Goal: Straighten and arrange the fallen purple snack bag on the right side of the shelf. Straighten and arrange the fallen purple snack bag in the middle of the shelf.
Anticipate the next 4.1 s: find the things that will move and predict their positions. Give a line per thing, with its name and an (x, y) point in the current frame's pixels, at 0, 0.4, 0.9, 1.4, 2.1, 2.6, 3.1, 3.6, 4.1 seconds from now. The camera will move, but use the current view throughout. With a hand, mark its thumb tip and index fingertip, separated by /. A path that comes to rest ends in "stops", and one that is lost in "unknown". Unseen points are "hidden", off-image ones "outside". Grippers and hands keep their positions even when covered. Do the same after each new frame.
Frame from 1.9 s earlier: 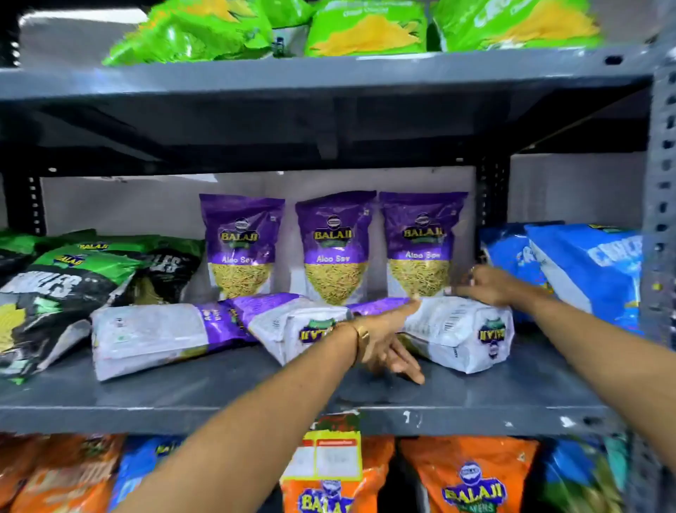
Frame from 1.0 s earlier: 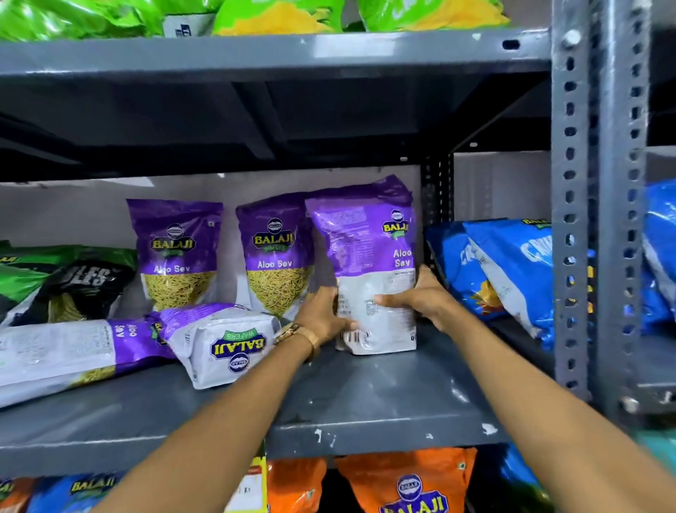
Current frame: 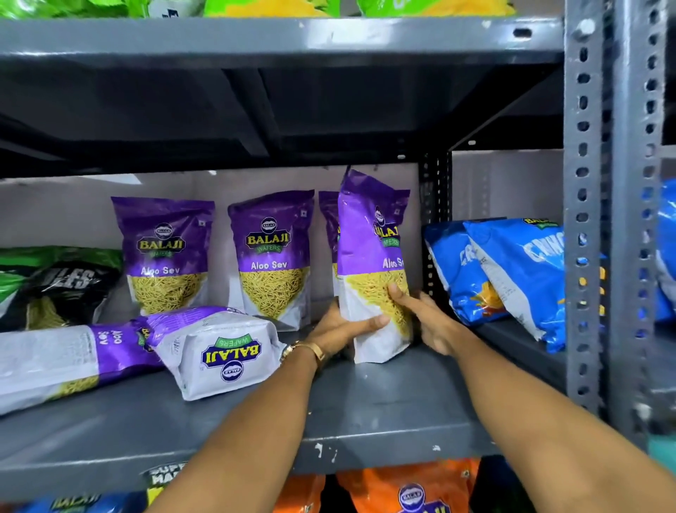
purple Aloo Sev snack bag: (372, 270) (371, 265) (377, 265) (414, 267) (429, 270) stops
purple Aloo Sev snack bag: (211, 349) (211, 349) (211, 349) (211, 349) (211, 349) (230, 347) (228, 298) (270, 275) (276, 279)
left hand: (387, 321)/(380, 303) (359, 312)/(345, 314) (364, 317)/(342, 314) (392, 348)/(367, 339) (338, 320)/(317, 272) (197, 311)/(187, 370) (231, 333)/(230, 328) (250, 339)/(243, 321) (236, 294)/(249, 325)
right hand: (385, 290)/(387, 289) (374, 305)/(385, 298) (381, 307)/(395, 303) (423, 335)/(440, 319) (402, 312)/(402, 282) (227, 318)/(229, 336) (245, 325)/(258, 309) (262, 330)/(289, 298) (294, 303)/(304, 297)

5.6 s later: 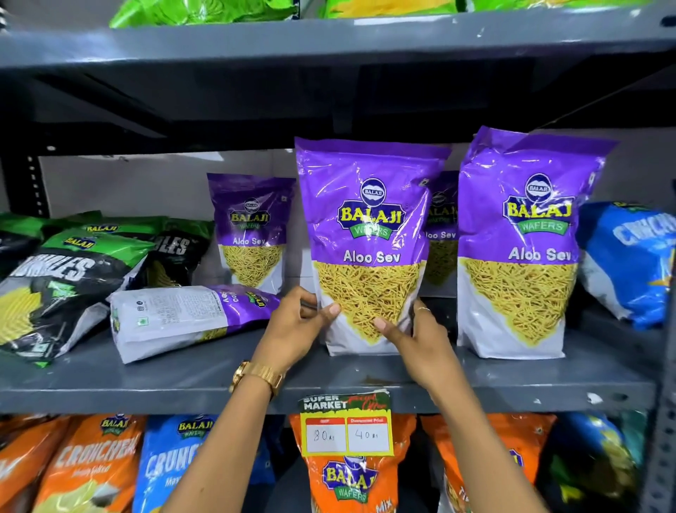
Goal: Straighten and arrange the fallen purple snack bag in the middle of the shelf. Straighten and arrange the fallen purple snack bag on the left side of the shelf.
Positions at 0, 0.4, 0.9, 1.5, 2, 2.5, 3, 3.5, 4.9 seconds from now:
purple Aloo Sev snack bag: (190, 317) (190, 317) (190, 317) (168, 322) (201, 244) (235, 250) (236, 252) (227, 246) (179, 256)
left hand: (338, 305)/(321, 308) (331, 323)/(319, 311) (232, 285)/(235, 263) (172, 284)/(167, 306) (185, 273)/(175, 267) (227, 291)/(211, 282) (193, 260)/(216, 283) (216, 279)/(209, 277) (156, 318)/(152, 309)
right hand: (375, 319)/(392, 304) (379, 326)/(414, 296) (287, 296)/(294, 287) (134, 300)/(184, 356) (204, 293)/(209, 273) (255, 266)/(261, 272) (241, 279)/(260, 271) (224, 273)/(241, 270) (186, 315)/(200, 311)

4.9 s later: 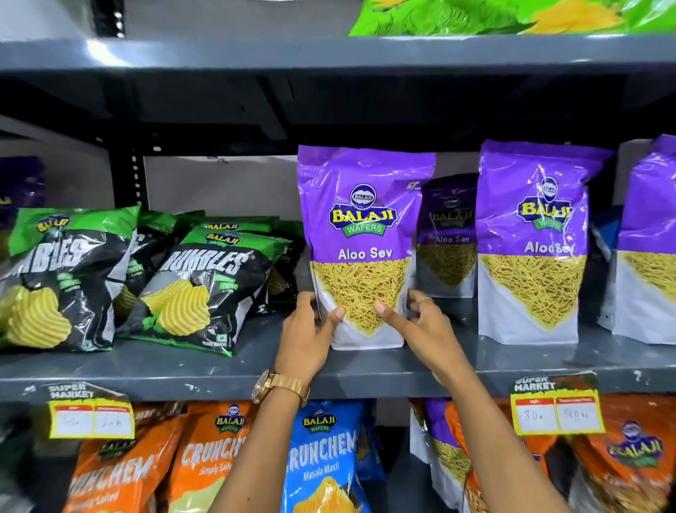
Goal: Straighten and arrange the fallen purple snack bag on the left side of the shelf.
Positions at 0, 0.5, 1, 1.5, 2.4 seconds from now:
purple Aloo Sev snack bag: (533, 243) (533, 243) (533, 243) (517, 241) (545, 242)
left hand: (343, 307)/(324, 301) (336, 306)/(310, 284) (513, 311)/(477, 303) (509, 323)/(472, 318) (667, 300)/(612, 256)
right hand: (376, 304)/(385, 301) (391, 310)/(421, 275) (547, 314)/(570, 290) (535, 324)/(551, 304) outside

